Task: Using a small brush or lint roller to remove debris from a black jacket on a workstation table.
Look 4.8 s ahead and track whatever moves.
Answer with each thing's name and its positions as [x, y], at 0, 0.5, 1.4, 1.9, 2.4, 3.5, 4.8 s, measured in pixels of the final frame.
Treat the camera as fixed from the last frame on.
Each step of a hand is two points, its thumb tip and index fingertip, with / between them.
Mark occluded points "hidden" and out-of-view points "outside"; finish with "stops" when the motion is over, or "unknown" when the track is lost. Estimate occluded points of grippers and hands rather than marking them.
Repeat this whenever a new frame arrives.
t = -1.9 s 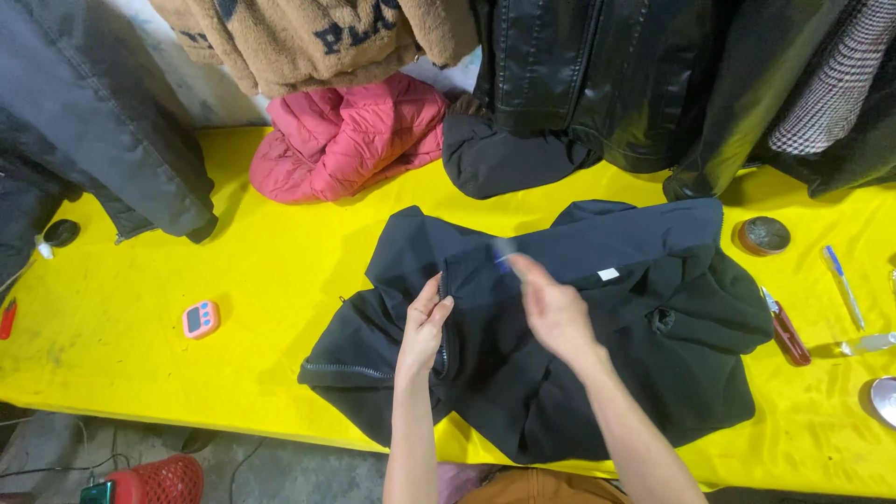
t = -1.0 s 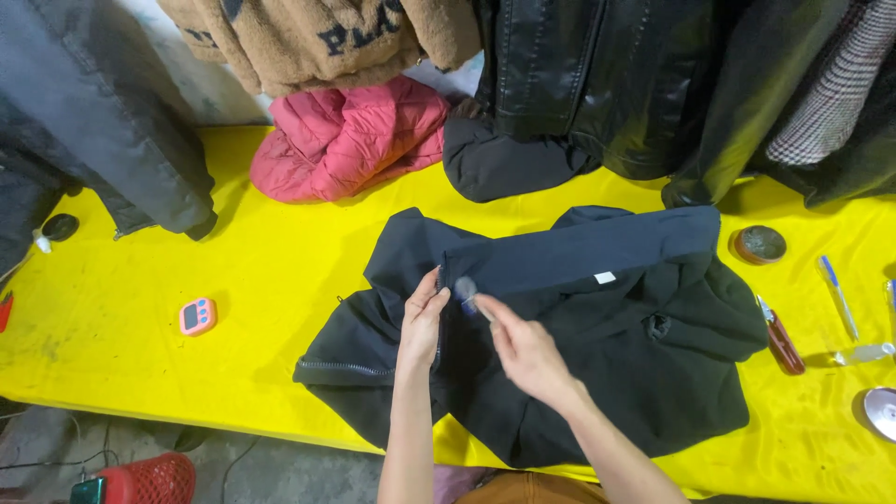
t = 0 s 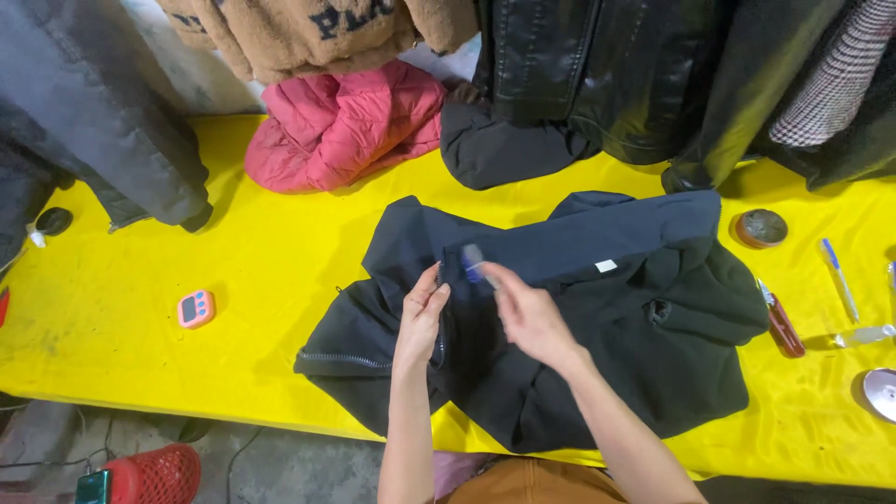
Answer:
small brush with blue-gray head: [482, 272] [496, 274] [580, 263] [574, 265] [554, 260] [571, 256] [774, 247]
left hand: [440, 289]/[444, 266] [438, 286]/[443, 263] [437, 284]/[441, 260] [435, 284]/[440, 260] [432, 285]/[439, 263] [464, 294]/[459, 273] [459, 290]/[455, 283]
right hand: [501, 301]/[479, 272] [511, 304]/[495, 272] [588, 290]/[575, 261] [581, 294]/[567, 264] [566, 288]/[550, 257] [590, 293]/[570, 257] unknown

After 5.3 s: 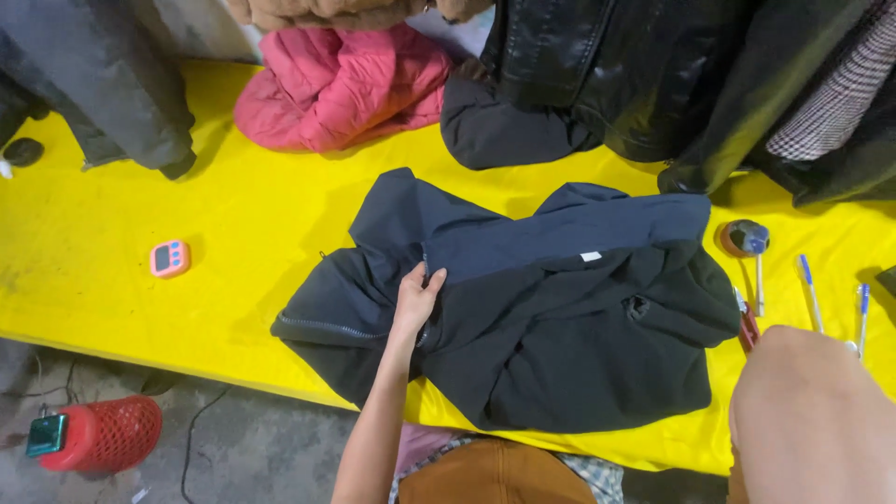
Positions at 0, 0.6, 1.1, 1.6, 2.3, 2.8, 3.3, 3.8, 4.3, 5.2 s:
left hand: [443, 270]/[442, 262] [441, 248]/[448, 246] [446, 243]/[452, 244] [423, 242]/[430, 236] [352, 254]/[358, 244] [445, 259]/[426, 228] [525, 289]/[500, 251] [500, 263]/[473, 232] [526, 261]/[512, 231] [509, 285]/[490, 253]

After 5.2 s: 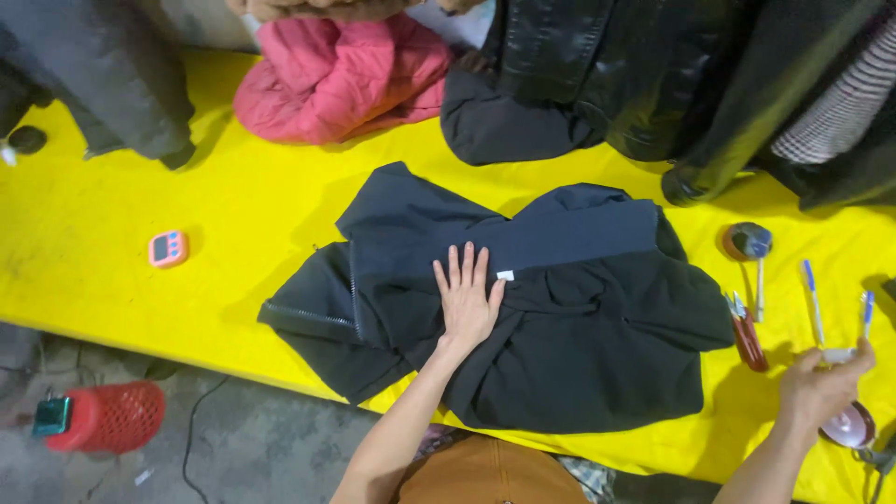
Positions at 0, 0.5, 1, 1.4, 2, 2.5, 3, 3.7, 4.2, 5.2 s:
small brush with blue-gray head: [759, 265] [759, 265] [759, 265] [759, 265] [766, 264] [661, 236] [561, 261] [759, 248] [776, 246] [498, 266]
small clear spray bottle: [837, 357] [851, 335] [844, 345] [842, 349] [831, 355] stops
left hand: [505, 280]/[487, 247] [502, 278]/[478, 244] [501, 282]/[483, 251] [501, 284]/[484, 253] [504, 285]/[488, 254] [502, 286]/[486, 257] [452, 264]/[441, 244] [447, 259]/[440, 248] [448, 259]/[441, 248] [442, 247]/[435, 249]
right hand: [823, 354]/[866, 342] [847, 326]/[866, 320] [831, 347]/[870, 332] [821, 344]/outside [759, 279]/[781, 271] [665, 277]/[675, 243] [573, 291]/[573, 251] [757, 255]/[757, 240] [770, 254]/[775, 244] [513, 287]/[496, 260]

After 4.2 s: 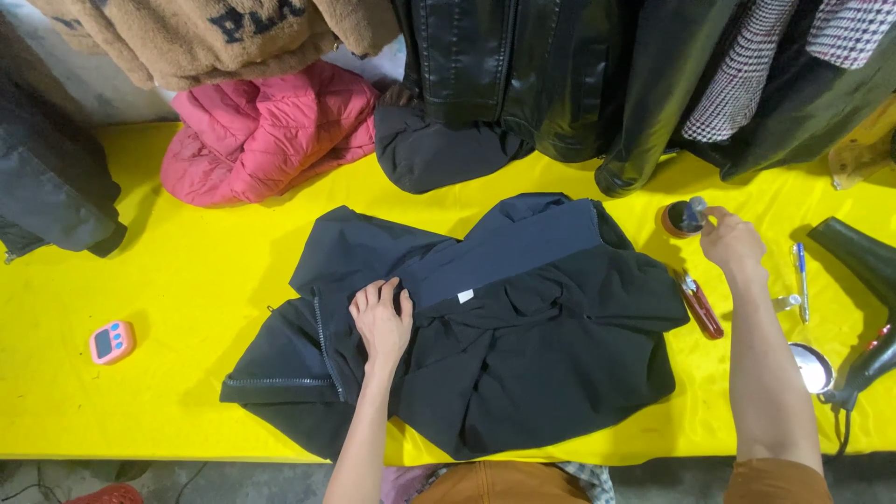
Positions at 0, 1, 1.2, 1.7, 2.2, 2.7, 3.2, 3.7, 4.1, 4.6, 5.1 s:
black jacket: [465, 328] [470, 332] [457, 337] [452, 351] [453, 353] [446, 349] [444, 345] [444, 343] [448, 337] [443, 338] [453, 336]
small brush with blue-gray head: [703, 217] [453, 288] [453, 284] [486, 267] [497, 260] [507, 267] [507, 271] [498, 270] [481, 249] [481, 262] [453, 285]
left hand: [404, 290]/[396, 280] [397, 280]/[390, 282] [387, 272]/[384, 279] [390, 281]/[388, 287] [385, 281]/[387, 286] [378, 266]/[378, 272] [375, 264]/[375, 272] [376, 263]/[375, 271] [373, 270]/[374, 275] [372, 266]/[372, 270] [373, 265]/[371, 268]
right hand: [700, 225]/[702, 215] [470, 307]/[449, 283] [468, 308]/[445, 281] [500, 301]/[479, 269] [508, 295]/[488, 263] [517, 301]/[500, 271] [522, 305]/[502, 275] [509, 300]/[489, 270] [494, 280]/[471, 250] [499, 294]/[475, 266] [477, 316]/[453, 290]

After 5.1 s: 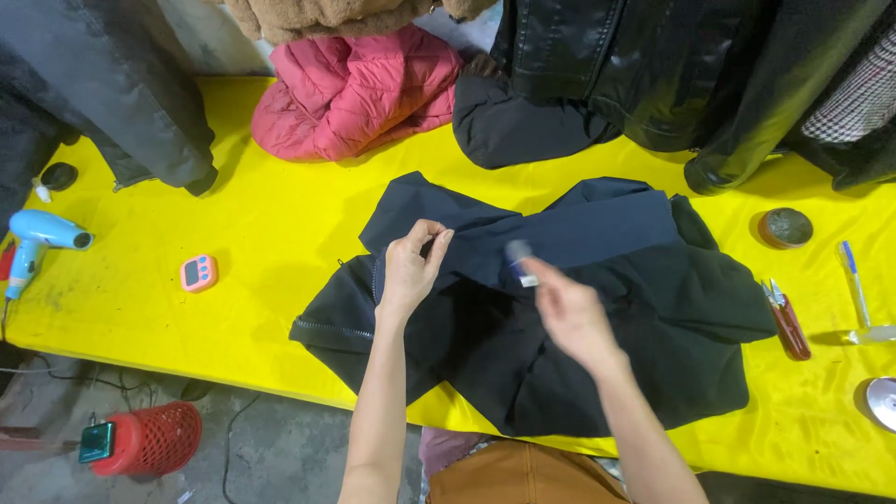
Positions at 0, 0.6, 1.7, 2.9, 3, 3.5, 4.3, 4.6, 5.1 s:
small brush with blue-gray head: [524, 262] [570, 258] [558, 231] [494, 276] [510, 269] [488, 268] [532, 234] [524, 250] [534, 256]
right hand: [545, 295]/[524, 266] [580, 295]/[561, 261] [565, 266]/[546, 232] [522, 300]/[498, 273] [532, 299]/[512, 270] [519, 301]/[492, 267] [545, 270]/[525, 236] [544, 283]/[520, 250] [552, 289]/[533, 258]

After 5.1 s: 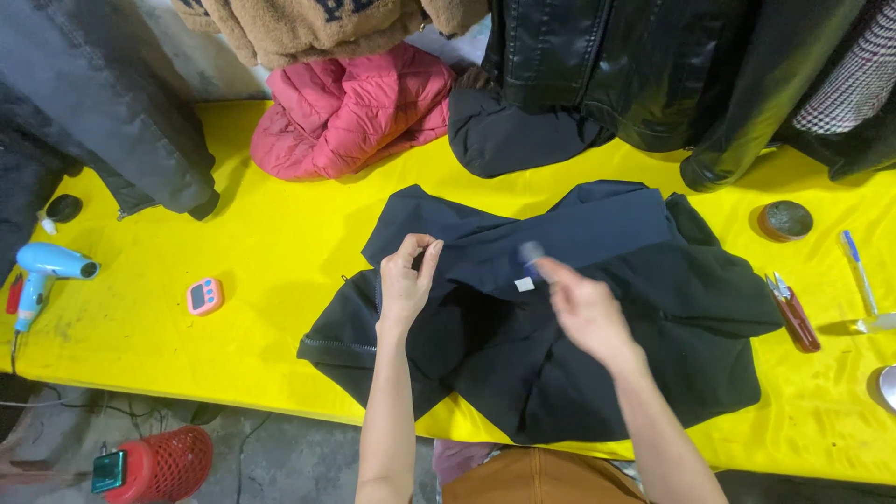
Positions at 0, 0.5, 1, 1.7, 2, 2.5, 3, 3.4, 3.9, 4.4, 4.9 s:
small brush with blue-gray head: [535, 262] [539, 255] [544, 258] [592, 231] [572, 190] [701, 108] [627, 199] [628, 199] [827, 215] [801, 220] [807, 221]
left hand: [436, 242]/[438, 244] [431, 242]/[434, 244] [433, 246]/[435, 248] [439, 251]/[442, 254] [472, 258]/[470, 259] [491, 179]/[478, 166] [527, 257]/[494, 221] [526, 255]/[493, 222] [520, 250]/[492, 218] stops
right hand: [555, 294]/[534, 264] [556, 284]/[534, 258] [560, 290]/[539, 260] [602, 264]/[587, 226] [590, 221]/[573, 187] [696, 156]/[701, 107] [631, 225]/[629, 195] [634, 226]/[631, 196] [829, 242]/[822, 214] [803, 229]/[798, 212] [802, 228]/[801, 214]

